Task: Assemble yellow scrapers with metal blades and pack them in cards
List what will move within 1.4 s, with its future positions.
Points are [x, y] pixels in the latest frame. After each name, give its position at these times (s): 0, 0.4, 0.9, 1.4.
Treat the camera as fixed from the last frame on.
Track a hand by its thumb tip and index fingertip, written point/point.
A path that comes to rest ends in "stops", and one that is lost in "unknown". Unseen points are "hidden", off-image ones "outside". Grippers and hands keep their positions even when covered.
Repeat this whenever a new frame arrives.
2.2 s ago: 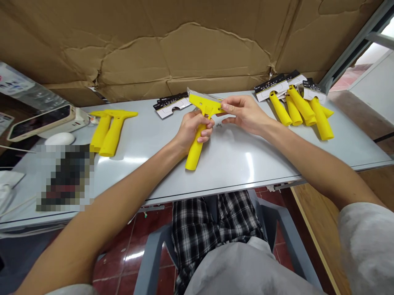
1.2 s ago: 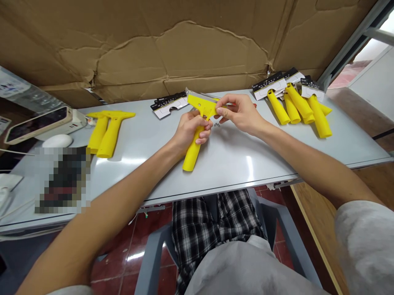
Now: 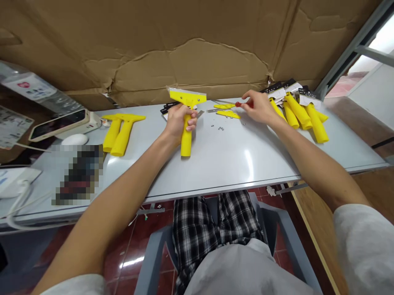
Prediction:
yellow scraper with metal blade: [187, 121] [192, 124] stops
red-handled screwdriver: [236, 104] [261, 81] stops
left hand: [197, 111]/[188, 109] [202, 112]/[193, 112] [206, 112]/[195, 114] [206, 110]/[196, 113]
right hand: [242, 104]/[244, 100] [286, 57]/[288, 59] [288, 56]/[292, 59] [288, 54]/[291, 58]

